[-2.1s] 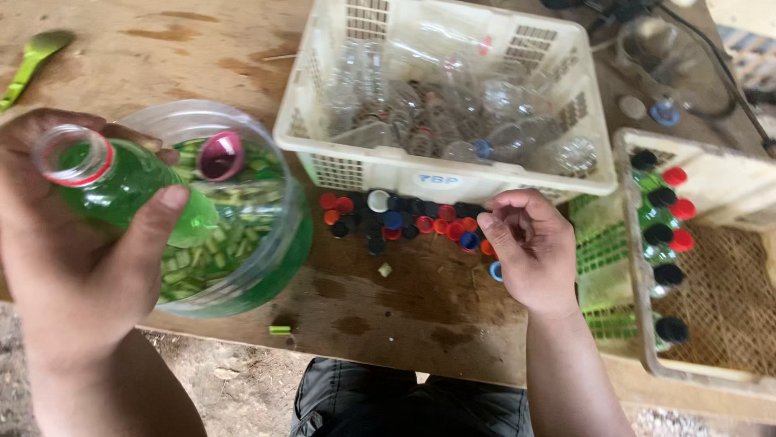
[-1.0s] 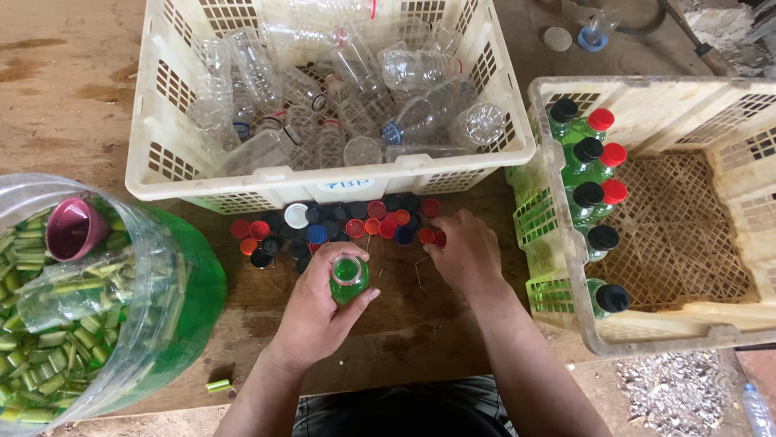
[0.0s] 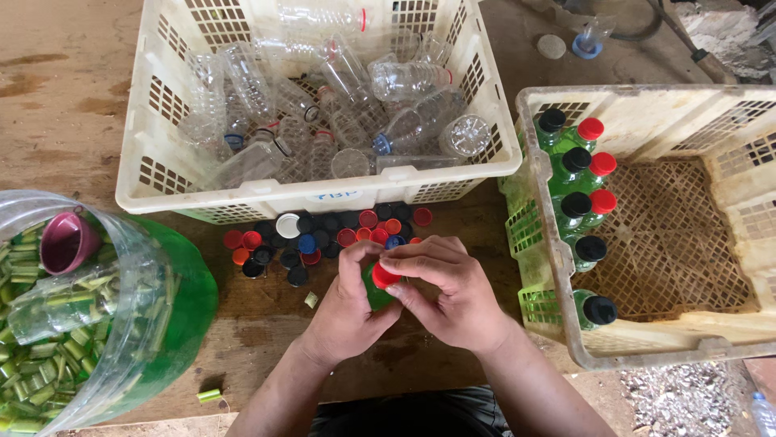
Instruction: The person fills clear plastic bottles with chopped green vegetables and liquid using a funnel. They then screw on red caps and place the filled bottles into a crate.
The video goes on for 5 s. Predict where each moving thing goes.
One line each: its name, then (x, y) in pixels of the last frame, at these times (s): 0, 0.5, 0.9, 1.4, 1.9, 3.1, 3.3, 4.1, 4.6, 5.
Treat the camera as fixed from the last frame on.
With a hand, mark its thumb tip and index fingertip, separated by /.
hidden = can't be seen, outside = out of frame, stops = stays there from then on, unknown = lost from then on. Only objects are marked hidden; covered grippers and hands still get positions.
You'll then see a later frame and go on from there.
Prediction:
plastic bottle of green liquid: (378, 289) (386, 284) (388, 296) (388, 326) (397, 367) (403, 355) (412, 341) (497, 278) (687, 241) (582, 254)
red bottle cap: (386, 274) (396, 267) (399, 287) (404, 323) (405, 347) (429, 361) (436, 332) (520, 258) (737, 213) (601, 236)
left hand: (399, 300)/(376, 248) (408, 301)/(377, 236) (412, 310)/(402, 263) (411, 346)/(404, 307) (423, 407)/(421, 374) (429, 373)/(435, 334) (449, 346)/(437, 306) (519, 288)/(501, 216) (654, 241)/(676, 178) (603, 240)/(623, 201)
right hand: (391, 294)/(387, 270) (398, 286)/(389, 250) (397, 304)/(389, 273) (389, 346)/(398, 310) (440, 311)/(460, 330) (402, 353)/(445, 350) (413, 317)/(448, 327) (493, 281)/(525, 242) (689, 219)/(723, 208) (593, 249)/(601, 238)

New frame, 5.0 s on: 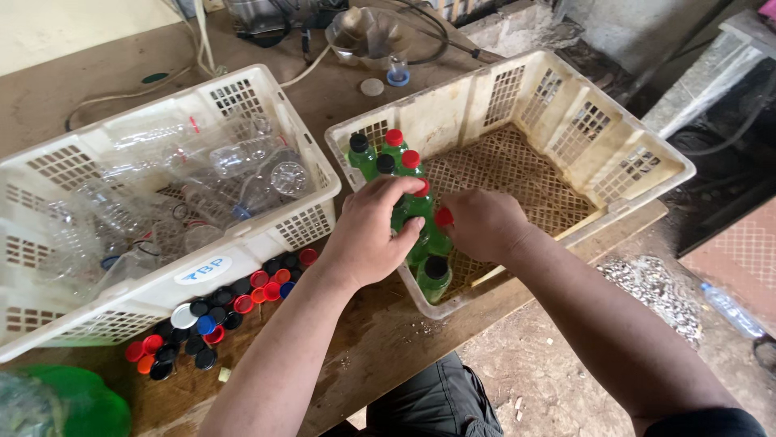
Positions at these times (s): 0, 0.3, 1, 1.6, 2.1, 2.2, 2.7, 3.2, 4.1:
plastic bottle of green liquid: (438, 235) (445, 236) (460, 240) (460, 240) (460, 240) (460, 240) (460, 240) (460, 240) hidden
red bottle cap: (444, 216) (454, 215) (468, 226) (468, 226) (468, 226) (468, 226) (468, 226) (468, 226) hidden
clear plastic bottle with red neck ring: hidden hidden hidden hidden hidden hidden (149, 190) outside outside
left hand: (420, 220)/(419, 185) (398, 233)/(392, 196) (215, 213)/(190, 180) (155, 208)/(139, 192) (147, 214)/(137, 200) (149, 217)/(138, 200) (181, 207)/(133, 181) outside outside
right hand: (444, 228)/(452, 217) (449, 232)/(456, 214) (374, 205)/(398, 142) (214, 194)/(223, 185) (235, 231)/(206, 209) (233, 233)/(213, 203) (134, 168)/(115, 142) outside outside

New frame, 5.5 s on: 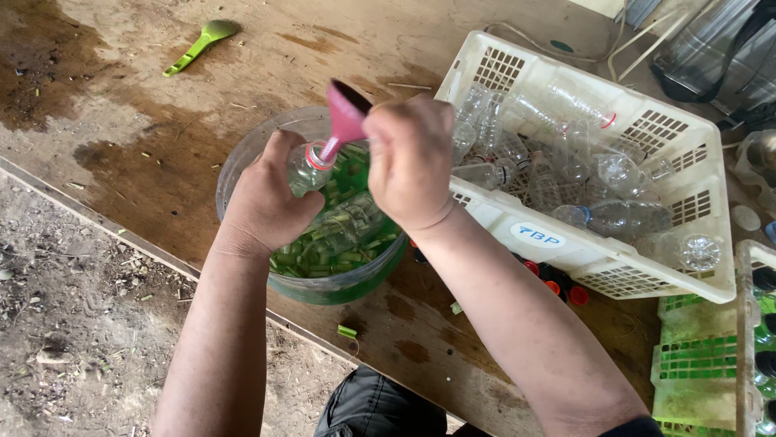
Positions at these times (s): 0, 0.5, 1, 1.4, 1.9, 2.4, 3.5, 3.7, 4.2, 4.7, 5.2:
clear plastic bottle with red neck ring: (306, 170) (282, 160) (277, 156) (268, 149) (239, 152) (284, 173) (308, 190) (310, 191) (308, 190) (304, 190) (280, 181)
purple funnel: (346, 117) (269, 101) (263, 95) (246, 85) (185, 90) (283, 117) (316, 135) (318, 135) (310, 132) (303, 129) (252, 104)
clear plastic scoop cup: (346, 227) (346, 227) (342, 213) (337, 215) (322, 194) (366, 109) (356, 120) (354, 115) (344, 113) (342, 102) (363, 171)
left hand: (312, 194)/(300, 137) (296, 171)/(259, 98) (296, 171)/(257, 128) (286, 164)/(248, 112) (258, 162)/(194, 100) (297, 185)/(266, 119) (314, 210)/(297, 137) (316, 211)/(296, 136) (316, 210)/(294, 127) (313, 208)/(289, 122) (297, 197)/(265, 110)
right hand: (368, 123)/(369, 123) (346, 164)/(329, 141) (365, 232)/(339, 195) (355, 239)/(330, 200) (334, 214)/(319, 182) (388, 135)/(370, 83) (407, 135)/(374, 93) (405, 119)/(372, 80) (394, 97)/(348, 70) (387, 110)/(362, 74) (362, 187)/(369, 152)

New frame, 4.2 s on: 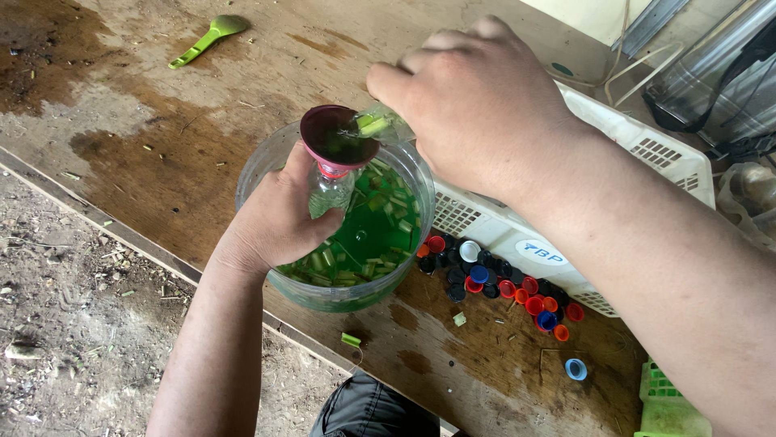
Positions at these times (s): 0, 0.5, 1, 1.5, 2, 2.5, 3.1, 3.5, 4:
clear plastic bottle with red neck ring: (330, 194) (327, 194) (307, 184) (321, 183) (327, 189) (335, 201) (344, 195) stops
purple funnel: (338, 138) (333, 135) (289, 109) (303, 100) (309, 117) (321, 122) (343, 103) (348, 105) (355, 86)
clear plastic scoop cup: (383, 124) (382, 113) (386, 179) (361, 202) (363, 200) (389, 239) stops
left hand: (336, 214)/(321, 132) (334, 213)/(317, 128) (322, 201)/(297, 115) (335, 197)/(310, 110) (341, 203)/(317, 130) (345, 212)/(323, 135) (359, 207)/(337, 130) (362, 204)/(343, 123) (362, 209)/(346, 141)
right hand: (429, 111)/(386, 82) (419, 123)/(399, 87) (382, 194)/(390, 161) (358, 233)/(372, 191) (353, 226)/(372, 175) (361, 201)/(405, 119) (354, 158)/(377, 89) (357, 155)/(375, 111) (369, 136)/(392, 91)

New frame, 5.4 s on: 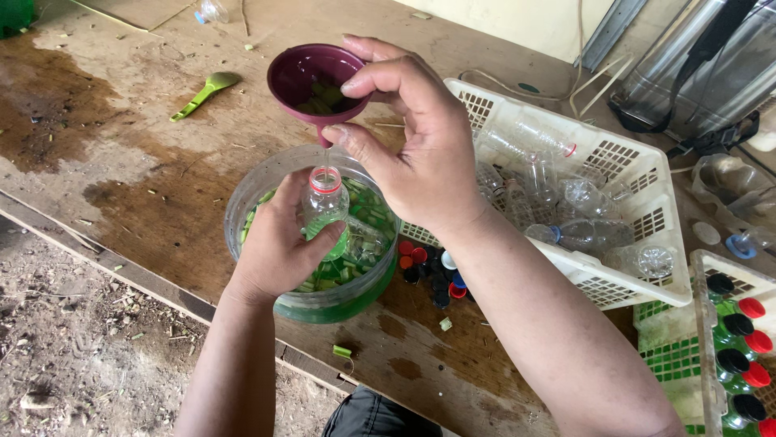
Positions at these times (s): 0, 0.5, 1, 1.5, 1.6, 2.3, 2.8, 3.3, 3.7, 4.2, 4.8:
clear plastic bottle with red neck ring: (325, 215) (324, 206) (317, 210) (276, 207) (280, 209) (280, 210) (282, 210) (277, 209) (277, 207) (293, 210) (302, 211)
purple funnel: (319, 85) (313, 87) (304, 139) (251, 145) (260, 146) (263, 149) (267, 149) (255, 144) (251, 141) (288, 144) (302, 151)
clear plastic scoop cup: (366, 243) (366, 243) (366, 243) (323, 220) (325, 223) (331, 234) (333, 240) (324, 218) (339, 176) (361, 116) (352, 123)
left hand: (340, 226)/(321, 169) (338, 221)/(318, 161) (332, 216)/(306, 144) (289, 211)/(260, 151) (294, 214)/(270, 161) (297, 212)/(266, 157) (300, 212)/(271, 159) (292, 205)/(266, 167) (289, 211)/(261, 153) (310, 213)/(288, 152) (318, 220)/(300, 158)
right hand: (332, 130)/(351, 99) (326, 135)/(346, 102) (314, 176)/(323, 145) (331, 252)/(346, 198) (339, 253)/(349, 202) (358, 253)/(342, 190) (357, 260)/(343, 197) (341, 255)/(328, 192) (345, 226)/(335, 139) (378, 168)/(352, 71) (384, 171)/(346, 72)

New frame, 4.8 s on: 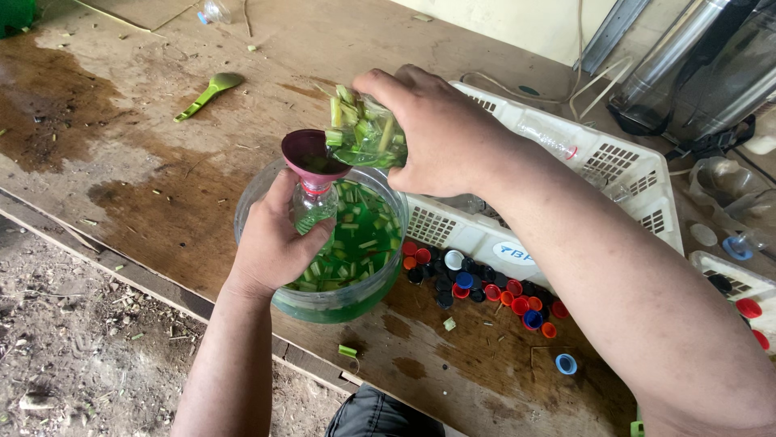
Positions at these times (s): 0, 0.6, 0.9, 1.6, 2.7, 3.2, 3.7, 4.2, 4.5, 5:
purple funnel: (315, 157) (319, 164) (315, 163) (319, 166) (304, 159) (309, 161) (315, 157) (314, 147) (311, 138) (310, 134)
clear plastic scoop cup: (367, 130) (363, 133) (363, 133) (364, 136) (350, 215) (352, 221) (357, 235) stops
left hand: (330, 224)/(313, 163) (329, 231)/(313, 169) (329, 230)/(315, 168) (330, 234)/(313, 172) (323, 225)/(301, 158) (326, 226)/(305, 159) (331, 230)/(315, 167) (334, 235)/(319, 181) stops
right hand: (395, 176)/(359, 80) (399, 176)/(352, 80) (398, 175)/(351, 80) (398, 175)/(354, 84) (361, 258)/(352, 184) (343, 259)/(348, 172) (311, 193)/(320, 113) (309, 178)/(323, 101) (307, 174)/(326, 96) (305, 168)/(329, 97)

